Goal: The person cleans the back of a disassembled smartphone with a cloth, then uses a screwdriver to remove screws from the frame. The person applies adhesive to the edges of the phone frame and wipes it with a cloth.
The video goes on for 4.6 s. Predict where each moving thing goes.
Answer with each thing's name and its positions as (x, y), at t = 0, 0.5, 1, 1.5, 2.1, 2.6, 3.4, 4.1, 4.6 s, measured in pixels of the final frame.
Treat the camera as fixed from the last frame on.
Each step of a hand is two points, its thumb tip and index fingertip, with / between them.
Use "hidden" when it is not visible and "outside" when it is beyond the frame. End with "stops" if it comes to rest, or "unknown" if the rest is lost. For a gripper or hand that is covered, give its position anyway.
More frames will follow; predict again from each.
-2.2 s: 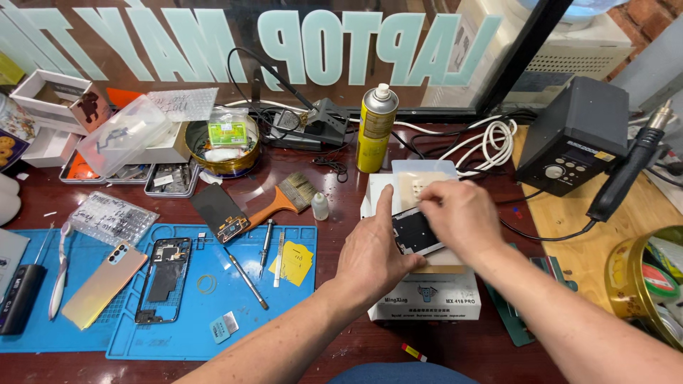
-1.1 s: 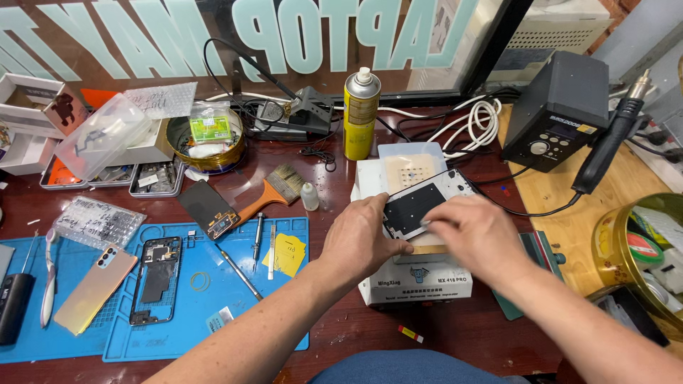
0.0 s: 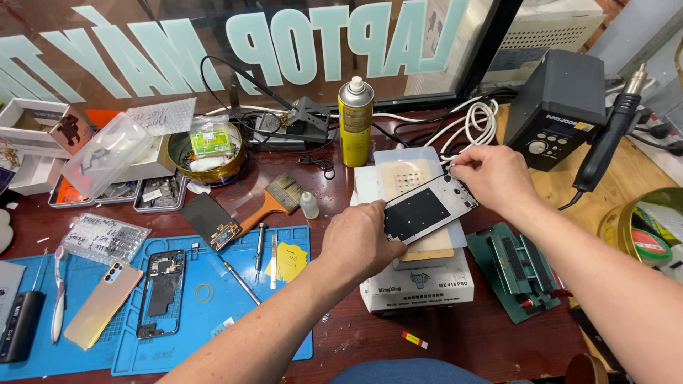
black and silver phone frame: (427, 209) (425, 209) (425, 207) (426, 208) (428, 210) (425, 209) (423, 210) (396, 223) (416, 215)
small crumpled gray cloth: (449, 169) (459, 179) (467, 189) (433, 230) (456, 216) (429, 231) hidden hidden hidden
left hand: (400, 250)/(378, 228) (397, 247)/(378, 229) (397, 247)/(378, 227) (393, 244)/(377, 226) (394, 245)/(380, 227) (399, 250)/(379, 225) (368, 241)/(375, 225) (398, 252)/(363, 175) (395, 253)/(364, 178)
right hand: (456, 170)/(458, 166) (461, 176)/(464, 176) (465, 182)/(467, 185) (438, 229)/(439, 225) (448, 219)/(448, 217) (431, 231)/(429, 227) (412, 246)/(409, 241) (395, 196)/(392, 194) (418, 190)/(418, 187)

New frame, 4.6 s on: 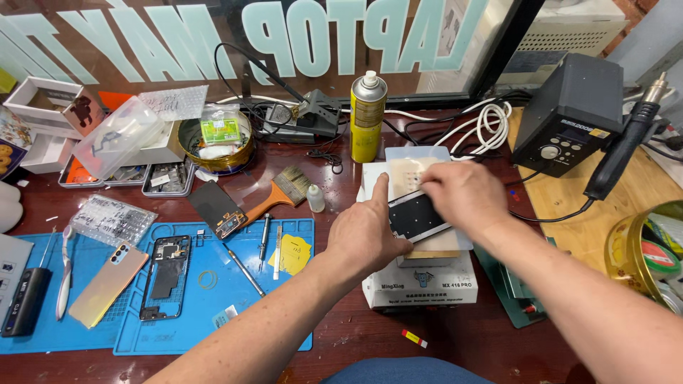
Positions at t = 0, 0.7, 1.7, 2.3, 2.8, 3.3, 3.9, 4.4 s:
black and silver phone frame: (425, 213) (452, 199) (411, 182) (405, 183) (403, 184) (412, 189) stops
left hand: (402, 250)/(374, 175) (449, 231)/(417, 201) (228, 231)/(227, 235) (237, 270)/(236, 271) (287, 242)/(288, 240) (288, 242)/(292, 239) (321, 222)/(321, 225) (373, 184)/(386, 165)
right hand: (427, 189)/(428, 187) (533, 198)/(530, 194) (395, 207)/(426, 167) (390, 207)/(425, 174) (389, 206)/(427, 177) (427, 196)/(442, 179) (441, 179)/(442, 165) (403, 174)/(390, 134)

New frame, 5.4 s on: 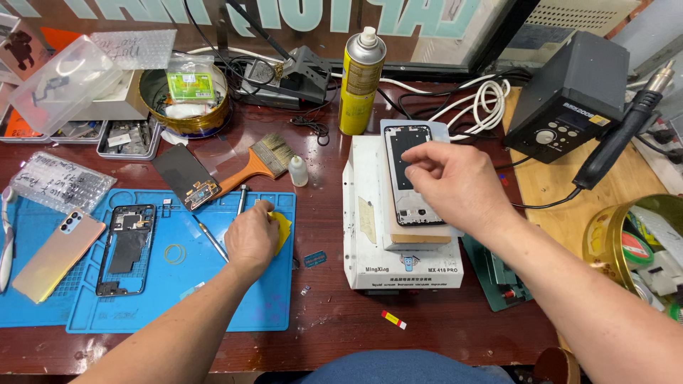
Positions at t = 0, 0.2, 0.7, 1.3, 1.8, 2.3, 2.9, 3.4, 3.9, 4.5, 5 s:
black and silver phone frame: (409, 174) (409, 174) (400, 165) (417, 174) (417, 174) (417, 174) (417, 174) (417, 174) (417, 174) (414, 164) (422, 133)
white and purple toothbrush: (7, 239) (7, 239) (7, 239) (3, 229) (8, 215) (321, 93) (392, 39) (381, 40) (449, 60) (423, 126) (458, 86)
left hand: (271, 221)/(271, 209) (273, 221)/(274, 214) (248, 214)/(241, 209) (31, 261)/(19, 260) (37, 232)/(22, 235) (331, 158)/(308, 144) (397, 162)/(380, 161) (403, 148)/(391, 151) (382, 149)/(376, 151) (380, 168)/(378, 171) (383, 58)/(460, 95)
right hand: (412, 172)/(408, 158) (398, 185)/(401, 173) (380, 185)/(396, 151) (216, 213)/(223, 197) (184, 197)/(192, 185) (324, 89)/(328, 55) (395, 49)/(377, 23) (388, 54)/(367, 26) (416, 96)/(423, 48) (394, 173)/(439, 106) (408, 126)/(451, 63)

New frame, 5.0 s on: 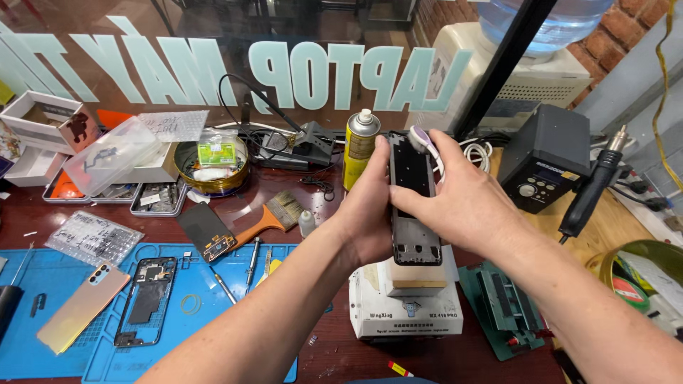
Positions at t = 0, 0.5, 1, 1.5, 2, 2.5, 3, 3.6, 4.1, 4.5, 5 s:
black and silver phone frame: (413, 192) (392, 207) (367, 208) (366, 207) (393, 199) (419, 212) (415, 223) stops
white and purple toothbrush: (435, 158) (436, 125) (440, 110) (441, 111) (419, 188) (431, 198) (424, 189) (237, 244) (45, 276) (50, 253) (42, 294)
left hand: (378, 136)/(442, 161) (367, 130)/(443, 179) (337, 134)/(413, 179) (333, 134)/(412, 178) (362, 146)/(410, 171) (363, 216)/(365, 218) (384, 231)/(387, 236) (250, 248)/(257, 250) (52, 296)/(50, 286) (70, 269)/(57, 261) (218, 290)/(215, 304)
right hand: (400, 187)/(433, 137) (455, 140)/(429, 110) (442, 127)/(421, 105) (439, 132)/(421, 112) (390, 222)/(418, 204) (399, 230)/(442, 191) (400, 216)/(423, 186) (266, 249)/(268, 226) (293, 266)/(295, 268) (293, 289)/(297, 290) (297, 293)/(302, 300)

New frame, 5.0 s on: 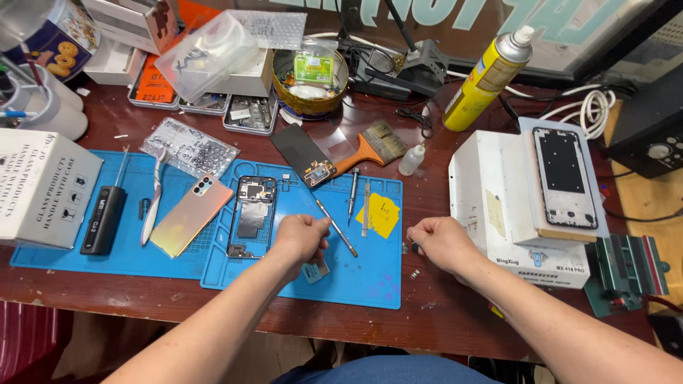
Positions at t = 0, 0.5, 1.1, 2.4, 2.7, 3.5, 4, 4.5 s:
silver and yellow adhesive tube: hidden hidden hidden hidden hidden (33, 103) (314, 225) (444, 200)
left hand: (331, 222)/(328, 236) (327, 231)/(323, 245) (197, 195)/(193, 203) outside outside (7, 77)/(34, 87) (284, 199)/(290, 210) (425, 171)/(415, 190)
right hand: (412, 235)/(412, 242) (393, 209)/(384, 210) (231, 182)/(226, 176) outside outside (5, 81)/(39, 84) (315, 229)/(313, 211) (444, 196)/(439, 188)

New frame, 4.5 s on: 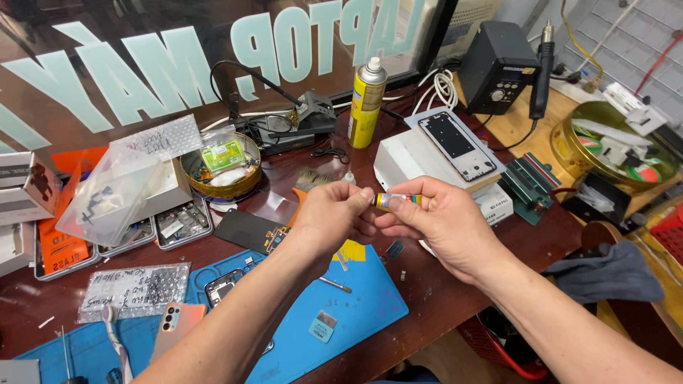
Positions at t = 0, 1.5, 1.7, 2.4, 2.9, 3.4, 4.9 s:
silver and yellow adhesive tube: (397, 201) (488, 101) (488, 100) (481, 105) (476, 97) (465, 101) (465, 103)
small white adhesive tube cap: hidden (345, 203) (351, 201) (377, 189) stops
left hand: (371, 187)/(371, 205) (341, 209)/(335, 210) (346, 202)/(333, 200) (456, 141)/(441, 147) (445, 138)/(437, 146) stops
right hand: (396, 198)/(388, 194) (489, 102)/(481, 96) (492, 97)/(483, 94) (481, 102)/(476, 101) (470, 96)/(468, 92) (460, 102)/(456, 99) (461, 103)/(458, 101)

